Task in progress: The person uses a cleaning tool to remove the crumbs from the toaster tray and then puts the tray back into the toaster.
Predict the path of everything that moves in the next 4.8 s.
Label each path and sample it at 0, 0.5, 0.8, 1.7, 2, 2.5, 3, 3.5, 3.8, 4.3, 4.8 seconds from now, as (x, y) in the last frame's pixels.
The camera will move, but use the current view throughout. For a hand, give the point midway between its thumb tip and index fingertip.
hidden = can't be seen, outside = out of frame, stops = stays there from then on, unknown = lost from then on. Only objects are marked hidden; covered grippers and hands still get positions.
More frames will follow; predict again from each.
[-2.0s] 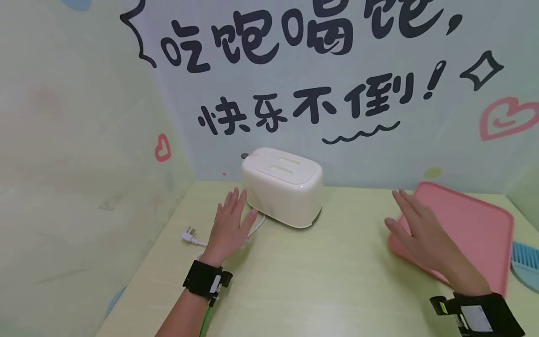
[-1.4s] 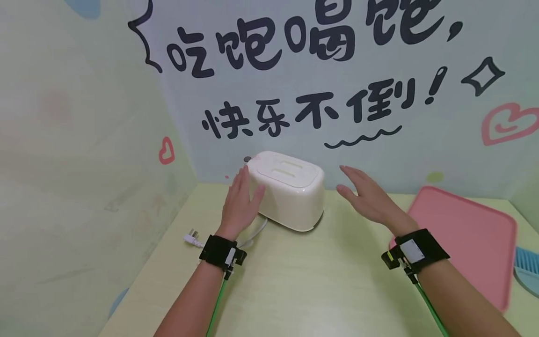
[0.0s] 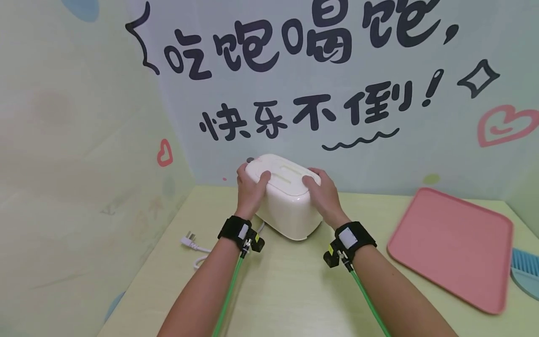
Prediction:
white toaster: (286, 197) (287, 199) (289, 203) (294, 215) (296, 220) (299, 221) (300, 220) (301, 219) (301, 218) (304, 216) (304, 214)
left hand: (254, 168) (255, 169) (256, 171) (263, 178) (267, 179) (271, 176) (272, 192) (277, 190) (278, 187) (280, 184) (282, 181)
right hand: (303, 172) (303, 175) (303, 180) (310, 197) (313, 203) (314, 208) (321, 198) stops

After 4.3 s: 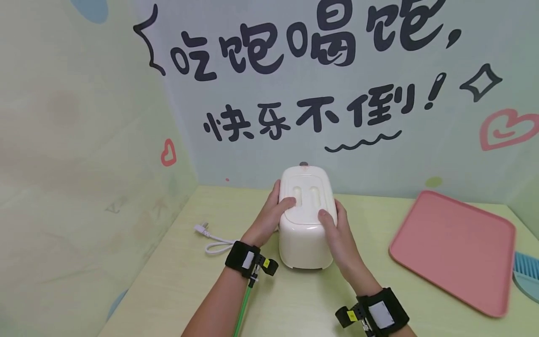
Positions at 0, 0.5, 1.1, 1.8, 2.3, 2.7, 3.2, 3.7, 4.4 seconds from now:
left hand: (283, 184) (285, 182) (285, 184) (300, 201) (299, 201) unknown
right hand: (322, 202) (322, 199) (331, 202) (326, 246) (320, 246) (318, 248) (312, 248) (306, 247) (310, 254)

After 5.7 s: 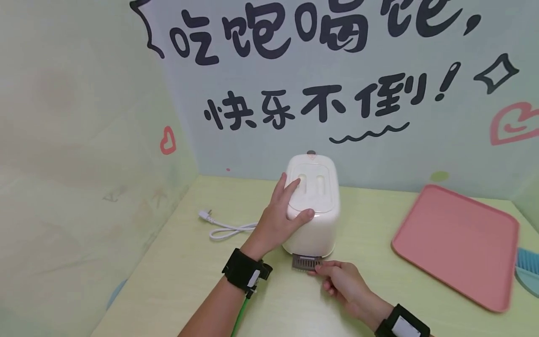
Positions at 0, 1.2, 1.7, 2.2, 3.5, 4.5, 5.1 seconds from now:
metal crumb tray: (307, 262) (306, 269) (307, 271) (307, 276) (308, 286) (311, 294) (314, 297)
right hand: (310, 263) (307, 263) (308, 269) (307, 276) (310, 295) (314, 311) (322, 318)

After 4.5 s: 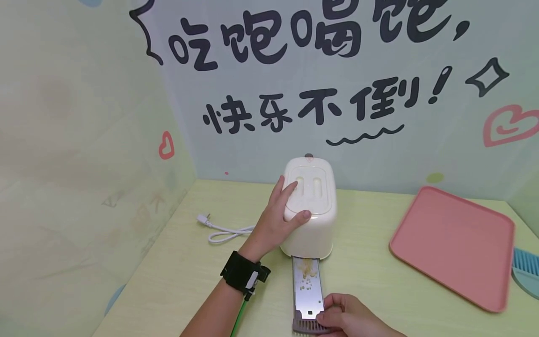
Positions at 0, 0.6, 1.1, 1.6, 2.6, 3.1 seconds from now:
metal crumb tray: (308, 294) (312, 297) hidden hidden (365, 219) (374, 216)

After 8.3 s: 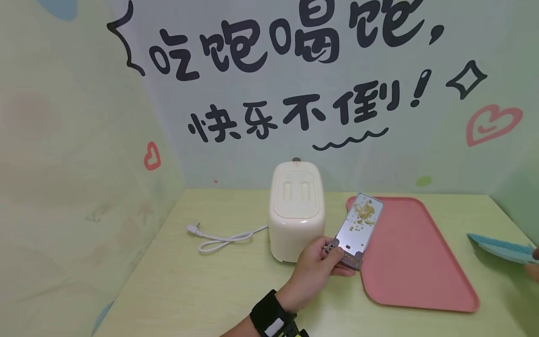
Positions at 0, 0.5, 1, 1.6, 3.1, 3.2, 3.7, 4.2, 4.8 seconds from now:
metal crumb tray: (356, 231) (356, 233) (361, 245) (359, 268) (361, 269) (357, 273) (357, 272) (353, 276) (364, 268)
blue hand brush: hidden hidden (465, 229) (398, 250) (395, 246) (387, 251) (388, 253) (383, 256) (399, 251)
left hand: (339, 244) (339, 245) (341, 254) (347, 265) stops

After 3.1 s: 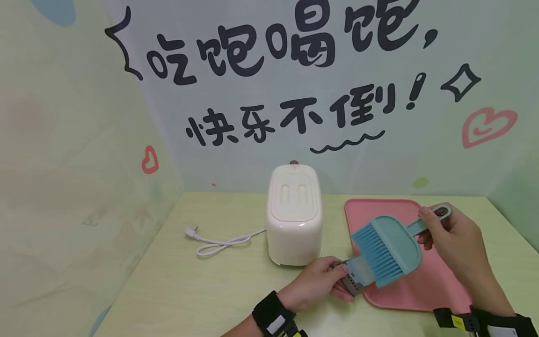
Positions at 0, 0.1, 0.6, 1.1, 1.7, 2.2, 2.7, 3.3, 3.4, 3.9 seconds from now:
blue hand brush: (392, 248) (384, 253) (385, 255) (380, 258) (396, 253) (384, 249) (401, 238) (392, 241) (389, 240) (394, 240)
right hand: (410, 213) (403, 214) (399, 218) (395, 219) (410, 219) (401, 217) (421, 212) (411, 215) stops

